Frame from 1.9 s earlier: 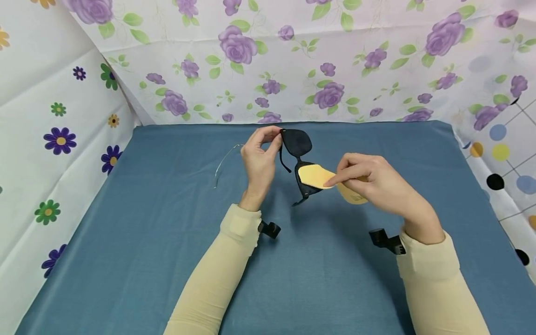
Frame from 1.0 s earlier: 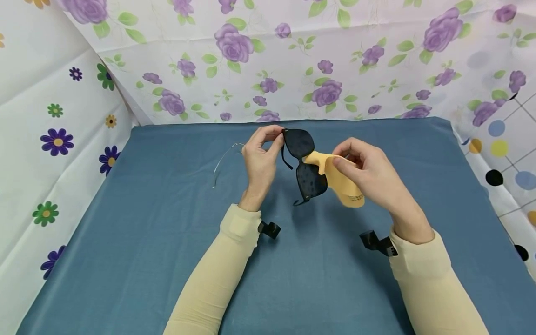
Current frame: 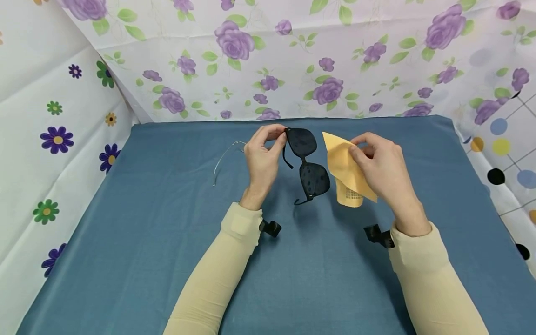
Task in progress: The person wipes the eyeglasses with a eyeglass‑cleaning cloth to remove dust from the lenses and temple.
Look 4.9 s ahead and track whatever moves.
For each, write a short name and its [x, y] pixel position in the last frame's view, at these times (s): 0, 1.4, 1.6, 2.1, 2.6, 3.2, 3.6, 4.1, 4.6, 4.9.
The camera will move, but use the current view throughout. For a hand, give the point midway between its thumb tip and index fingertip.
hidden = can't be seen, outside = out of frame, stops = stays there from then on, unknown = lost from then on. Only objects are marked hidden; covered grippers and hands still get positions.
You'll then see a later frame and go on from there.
yellow cleaning cloth: [346, 166] [346, 164] [346, 163] [347, 153] [324, 161] [312, 161] [310, 165] [320, 163] [310, 163] [308, 165]
right hand: [345, 146] [347, 148] [347, 145] [346, 137] [314, 163] [302, 174] [303, 183] [311, 164] [302, 175] [301, 181]

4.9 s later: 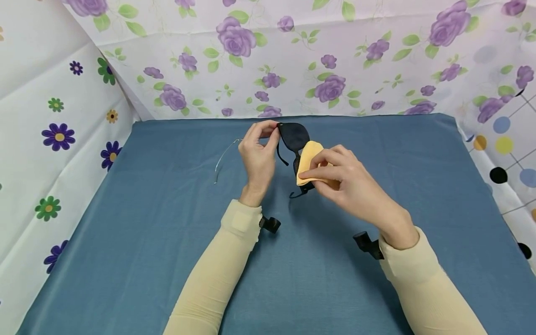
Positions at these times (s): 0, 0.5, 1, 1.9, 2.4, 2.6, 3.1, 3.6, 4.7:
black sunglasses: [296, 154] [292, 150] [294, 146] [303, 149] [303, 149] [303, 148] [297, 145] stops
yellow cleaning cloth: [310, 163] [308, 167] [321, 159] [319, 152] [329, 151] [331, 153] [331, 160] [332, 159] [338, 165]
right hand: [303, 179] [305, 186] [320, 176] [318, 159] [326, 159] [327, 159] [329, 165] stops

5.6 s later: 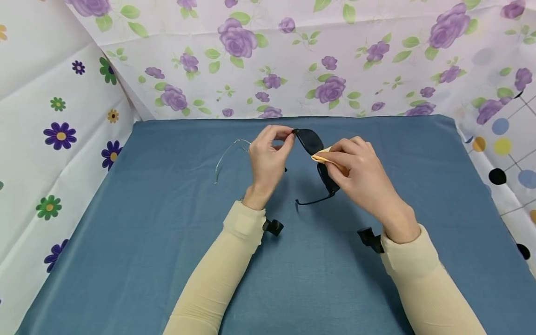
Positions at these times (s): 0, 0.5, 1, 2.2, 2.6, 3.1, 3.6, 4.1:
black sunglasses: [317, 156] [320, 155] [315, 155] [304, 138] [304, 132] [306, 127] [309, 123] [325, 131]
yellow cleaning cloth: [324, 157] [341, 156] [324, 159] [352, 166] [352, 159] [341, 156] [335, 152] [352, 147]
left hand: [290, 133] [288, 134] [285, 133] [270, 130] [269, 129] [268, 128] [273, 127] [283, 127]
right hand: [319, 161] [331, 157] [320, 174] [344, 160] [348, 146] [338, 143] [343, 139] [356, 132]

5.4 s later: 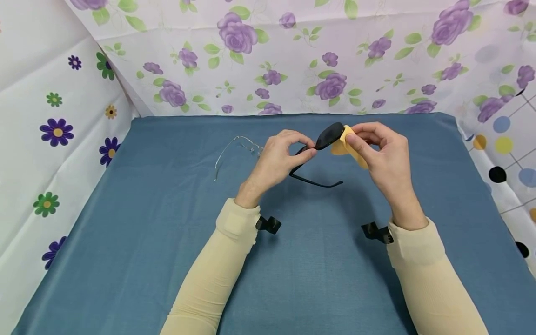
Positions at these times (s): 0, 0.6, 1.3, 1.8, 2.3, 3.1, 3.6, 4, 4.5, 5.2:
black sunglasses: [315, 149] [314, 148] [313, 146] [310, 144] [316, 148] [309, 140] [305, 135] [302, 132] [296, 132] [306, 155]
yellow cleaning cloth: [348, 145] [347, 144] [350, 145] [351, 147] [351, 146] [349, 149] [354, 152] [355, 152] [357, 150] [348, 167]
left hand: [312, 152] [312, 152] [311, 149] [308, 147] [314, 154] [306, 144] [299, 138] [296, 136] [292, 136] [301, 158]
right hand: [343, 135] [344, 135] [345, 134] [347, 135] [346, 135] [344, 135] [348, 138] [349, 138] [350, 137] [338, 153]

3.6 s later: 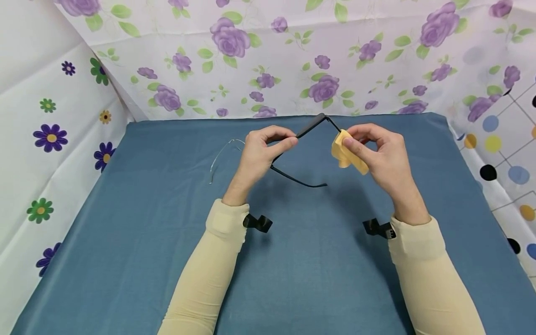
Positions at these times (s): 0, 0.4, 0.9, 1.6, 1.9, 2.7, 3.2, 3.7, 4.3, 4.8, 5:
black sunglasses: [298, 137] [294, 134] [289, 134] [299, 156] [302, 161] [294, 152] [284, 143] [290, 144] [288, 141] [288, 138] [288, 136]
yellow cleaning cloth: [346, 153] [347, 152] [349, 150] [340, 167] [338, 173] [341, 182] [353, 178] [359, 163] [359, 162] [364, 158] [364, 155]
left hand: [292, 140] [288, 138] [284, 138] [295, 159] [298, 164] [290, 155] [280, 146] [283, 151] [282, 147] [283, 145] [283, 142]
right hand: [339, 139] [341, 139] [342, 138] [331, 154] [329, 157] [334, 169] [342, 167] [350, 153] [352, 151] [356, 147] [359, 142]

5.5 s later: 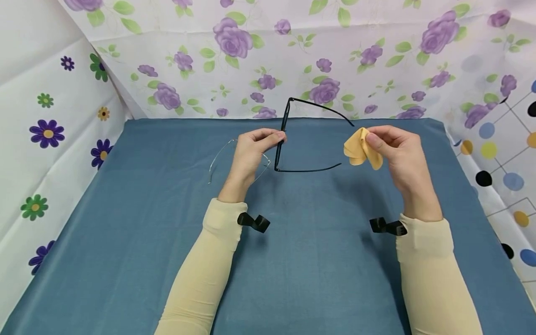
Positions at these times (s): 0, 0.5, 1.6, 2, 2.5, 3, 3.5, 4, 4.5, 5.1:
black sunglasses: [282, 133] [295, 140] [286, 141] [278, 137] [282, 138] [279, 139] [275, 138] [274, 137] [276, 136] [293, 138]
yellow cleaning cloth: [362, 149] [305, 168] [293, 172] [305, 165] [310, 163] [310, 163] [319, 160] [330, 157] [336, 157] [292, 173]
left hand: [280, 136] [293, 142] [285, 142] [278, 138] [281, 138] [279, 140] [274, 138] [274, 138] [275, 137] [290, 141]
right hand: [360, 136] [303, 163] [289, 177] [300, 170] [305, 168] [305, 168] [314, 165] [326, 163] [332, 162] [289, 179]

